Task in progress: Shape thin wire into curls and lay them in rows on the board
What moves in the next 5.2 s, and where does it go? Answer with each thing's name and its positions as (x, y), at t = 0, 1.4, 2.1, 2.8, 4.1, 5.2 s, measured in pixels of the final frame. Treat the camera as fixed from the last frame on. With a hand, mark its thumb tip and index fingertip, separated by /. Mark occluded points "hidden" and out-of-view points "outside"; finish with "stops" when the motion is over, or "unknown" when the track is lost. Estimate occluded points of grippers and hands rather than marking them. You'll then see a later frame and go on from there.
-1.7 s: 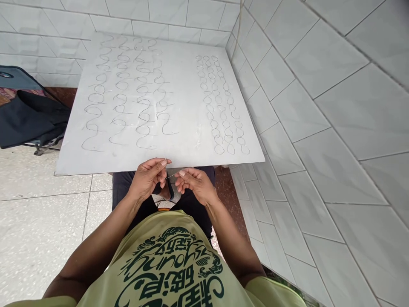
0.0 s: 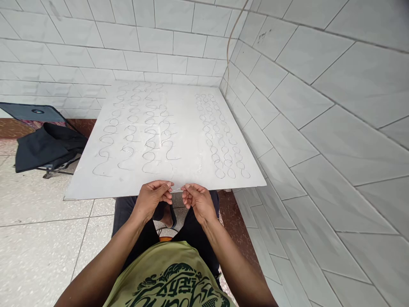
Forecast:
thin wire curl: (175, 187) (174, 185) (177, 190) (175, 178) (173, 176) (173, 166)
left hand: (174, 183)/(173, 186) (171, 186)/(171, 189) (177, 198)/(177, 195) (173, 186)/(172, 185) (172, 176)/(168, 174) (172, 197)/(177, 187)
right hand: (185, 185)/(183, 190) (182, 176)/(181, 180) (181, 180)/(178, 180) (180, 170)/(178, 174) (178, 178)/(177, 182) (193, 179)/(187, 172)

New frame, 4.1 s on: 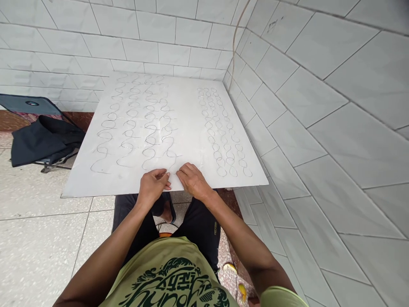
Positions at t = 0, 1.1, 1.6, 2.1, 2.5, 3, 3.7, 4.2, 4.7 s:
thin wire curl: (174, 173) (174, 163) stops
thin wire curl: (222, 171) (222, 171) (222, 171) (220, 170) (216, 174) (188, 188) (184, 196) (182, 192) (179, 191)
left hand: (173, 173)/(169, 172) (172, 196)/(178, 186) (174, 209)/(179, 202) (172, 212)/(175, 205) (177, 213)/(181, 206) (194, 198)/(192, 192) (184, 201)/(186, 197) (182, 200)/(181, 197) (180, 199)/(180, 196)
right hand: (179, 176)/(178, 179) (195, 177)/(189, 170) (232, 184)/(227, 177) (217, 185)/(216, 176) (219, 191)/(211, 187) (203, 196)/(202, 197) (190, 198)/(190, 204) (187, 192)/(186, 201) (191, 189)/(188, 197)

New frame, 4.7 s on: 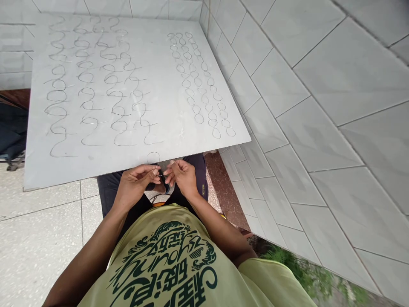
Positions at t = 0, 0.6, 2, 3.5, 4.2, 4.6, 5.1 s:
thin wire curl: (157, 164) (158, 162) (156, 165) (160, 170) (159, 169) (164, 172) (159, 170)
left hand: (159, 171)/(160, 168) (152, 173)/(156, 168) (161, 175)/(162, 172) (159, 182)/(160, 180) (162, 177)/(162, 179) (152, 166)/(154, 184) (166, 180)/(170, 173)
right hand: (171, 159)/(169, 168) (171, 169)/(172, 170) (169, 180)/(166, 188) (169, 193)/(165, 187) (170, 187)/(169, 188) (175, 186)/(172, 186) (174, 185)/(172, 186)

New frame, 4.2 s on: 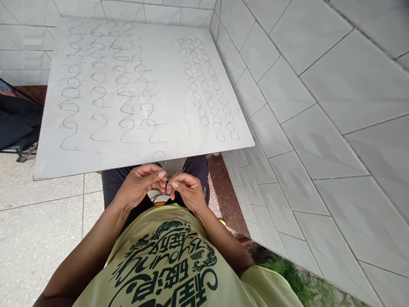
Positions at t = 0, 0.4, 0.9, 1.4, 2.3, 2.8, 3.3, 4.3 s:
thin wire curl: (163, 165) (168, 169) (163, 167) (159, 171) (165, 170) (165, 169) (169, 159) (152, 137)
left hand: (165, 175)/(165, 176) (156, 164)/(157, 181) (169, 178)/(173, 171) (167, 182)/(166, 178) (151, 159)/(158, 160) (157, 155)/(162, 160) (152, 146)/(160, 149) (145, 134)/(146, 131)
right hand: (172, 185)/(171, 186) (177, 184)/(174, 184) (176, 183)/(174, 184) (175, 182)/(173, 186) (175, 181)/(175, 183) (173, 180)/(173, 182) (178, 174)/(177, 175) (172, 157)/(173, 164)

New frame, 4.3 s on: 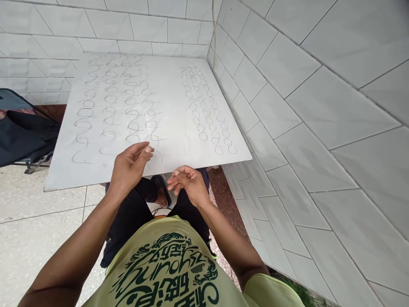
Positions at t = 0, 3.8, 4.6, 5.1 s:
thin wire curl: (155, 150) (155, 61) stops
thin wire curl: (183, 72) (183, 67) (169, 101) (177, 141)
right hand: (175, 170)/(175, 177) (186, 72)/(186, 70) (172, 118)/(170, 112) (176, 169)/(177, 153)

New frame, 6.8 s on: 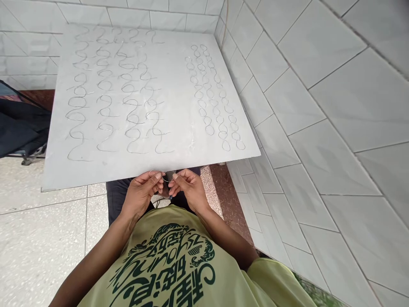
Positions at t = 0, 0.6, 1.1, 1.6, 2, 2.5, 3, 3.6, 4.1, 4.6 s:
thin wire curl: (164, 177) (163, 174) (162, 172) (163, 175) (160, 172) (165, 180) (165, 178) (167, 173) (164, 170) (163, 168)
left hand: (161, 176)/(163, 175) (162, 178)/(164, 175) (163, 179)/(165, 175) (164, 178)/(165, 175) (168, 181)/(166, 183) (163, 180)/(164, 185) (165, 180)/(166, 182) (164, 180)/(165, 179) (161, 177)/(161, 179) (160, 177)/(160, 178)
right hand: (174, 174)/(175, 181) (168, 179)/(166, 185) (168, 181)/(167, 188) (170, 179)/(168, 187) (166, 187)/(167, 192) (172, 184)/(171, 186) (172, 179)/(167, 179) (174, 169)/(172, 181) (176, 175)/(174, 176) (175, 176)/(172, 177)

